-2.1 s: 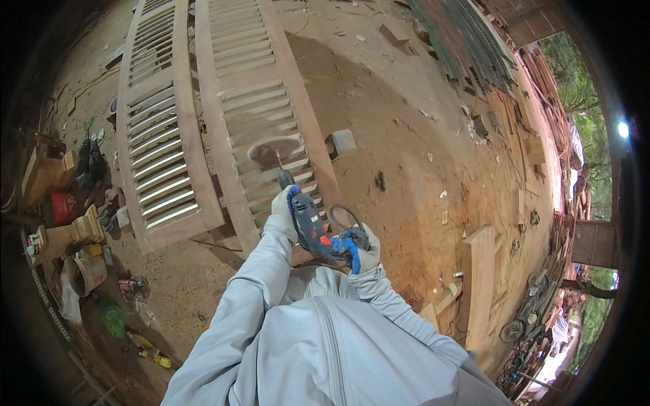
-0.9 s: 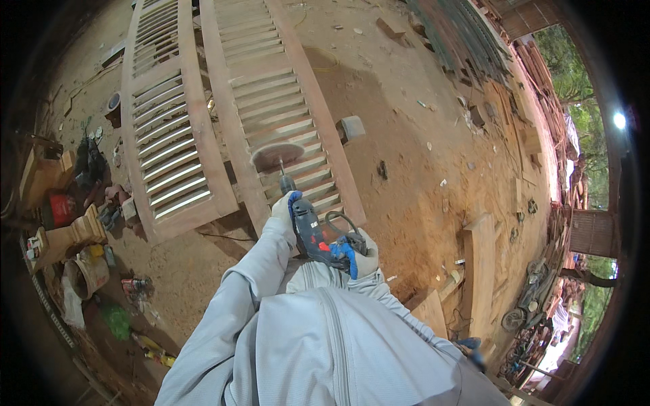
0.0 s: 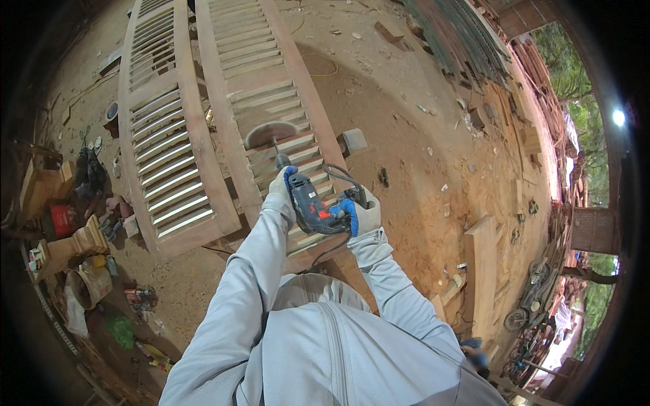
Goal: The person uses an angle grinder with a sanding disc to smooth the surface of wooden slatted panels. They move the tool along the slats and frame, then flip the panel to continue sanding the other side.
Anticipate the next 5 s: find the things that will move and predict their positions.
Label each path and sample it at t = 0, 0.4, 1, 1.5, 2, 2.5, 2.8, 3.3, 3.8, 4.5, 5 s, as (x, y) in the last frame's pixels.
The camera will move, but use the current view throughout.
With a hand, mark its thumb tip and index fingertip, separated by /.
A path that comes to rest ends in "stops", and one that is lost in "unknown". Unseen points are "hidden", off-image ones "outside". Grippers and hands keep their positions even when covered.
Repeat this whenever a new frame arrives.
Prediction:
corded power drill with sanding disc: (303, 195) (299, 195) (321, 174) (324, 175) (322, 179) (317, 208) (296, 211) (316, 190) (307, 175) (281, 183) (307, 175)
left hand: (291, 168)/(297, 176) (290, 166)/(298, 173) (311, 144)/(314, 155) (315, 149)/(319, 155) (313, 152)/(318, 158) (307, 181)/(311, 186) (289, 184)/(290, 192) (309, 158)/(313, 166) (297, 149)/(303, 156) (276, 158)/(282, 164) (301, 148)/(306, 157)
right hand: (342, 203)/(341, 194) (336, 203)/(334, 195) (363, 189)/(363, 186) (362, 196)/(363, 194) (357, 194)/(357, 191) (349, 233)/(350, 228) (320, 233)/(322, 220) (352, 218)/(352, 212) (346, 177)/(344, 169) (315, 192)/(313, 185) (348, 186)/(346, 180)

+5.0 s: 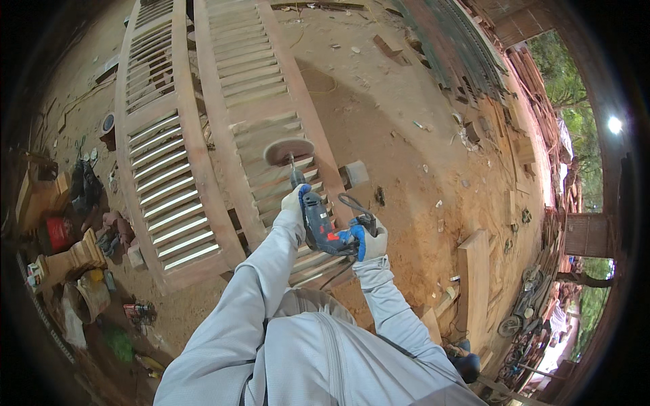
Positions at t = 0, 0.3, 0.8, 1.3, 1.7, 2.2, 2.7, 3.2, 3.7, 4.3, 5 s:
corded power drill with sanding disc: (314, 213) (320, 198) (319, 205) (315, 192) (309, 198) (288, 207) (306, 198) (313, 195) (311, 198) (300, 195) (277, 184)
left hand: (307, 184)/(313, 193) (314, 169)/(317, 176) (308, 181)/(317, 189) (303, 163)/(310, 173) (302, 170)/(306, 180) (281, 179)/(288, 187) (294, 172)/(303, 181) (299, 167)/(305, 176) (298, 173)/(304, 180) (289, 166)/(294, 172) (270, 155)/(278, 160)
right hand: (354, 227)/(353, 221) (363, 223)/(364, 218) (349, 219)/(351, 214) (348, 202)/(348, 197) (348, 204)/(348, 199) (322, 214)/(321, 210) (349, 202)/(348, 197) (352, 202)/(353, 201) (352, 210)/(350, 207) (338, 208)/(338, 205) (300, 213)/(304, 206)

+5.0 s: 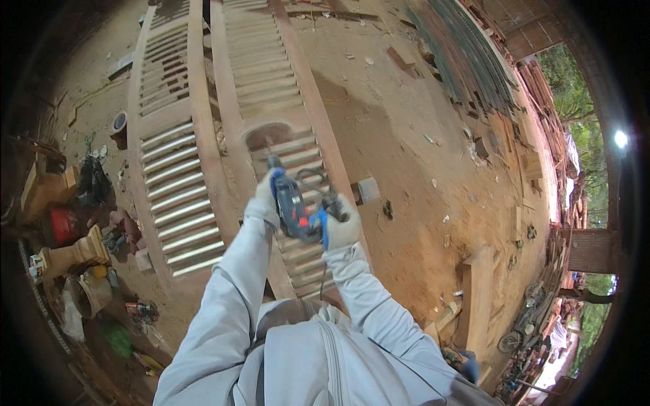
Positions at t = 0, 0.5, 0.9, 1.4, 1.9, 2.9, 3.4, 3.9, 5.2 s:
corded power drill with sanding disc: (288, 200) (311, 206) (321, 203) (330, 184) (308, 184) (308, 189) (306, 183) (297, 210) (297, 231)
left hand: (281, 170)/(289, 175) (304, 176)/(306, 181) (310, 178)/(312, 182) (322, 151)/(323, 156) (307, 158)/(308, 161) (300, 164)/(303, 168) (303, 155)/(307, 160) (289, 183)/(293, 187) (292, 199)/(293, 205)
right hand: (312, 231)/(315, 225) (346, 220)/(347, 214) (360, 204)/(358, 198) (374, 198)/(374, 195) (341, 183)/(340, 183) (343, 188)/(343, 185) (349, 190)/(349, 191) (329, 219)/(328, 218) (330, 247)/(330, 243)

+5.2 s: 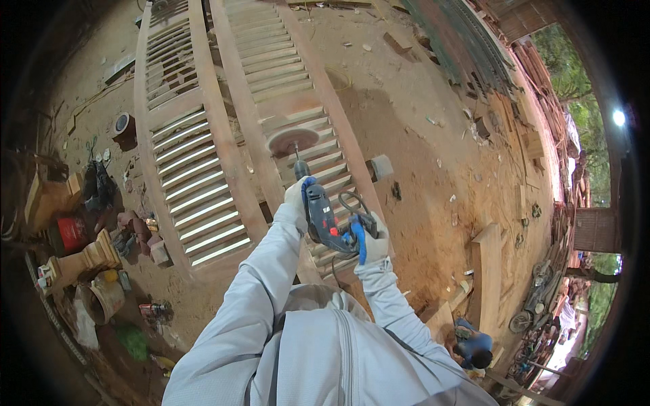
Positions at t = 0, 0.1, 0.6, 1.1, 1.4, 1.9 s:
corded power drill with sanding disc: (318, 208) (315, 212) (286, 256) (252, 313) (278, 347) (301, 331)
left hand: (310, 178)/(311, 184) (308, 181)/(311, 186) (262, 225)/(270, 227) (221, 300)/(231, 294) (246, 340)/(253, 332) (270, 324)/(276, 314)
right hand: (353, 220)/(353, 215) (355, 230)/(355, 224) (338, 302)/(339, 274) (354, 317)/(350, 312) (414, 322)/(400, 317) (505, 252)/(488, 247)

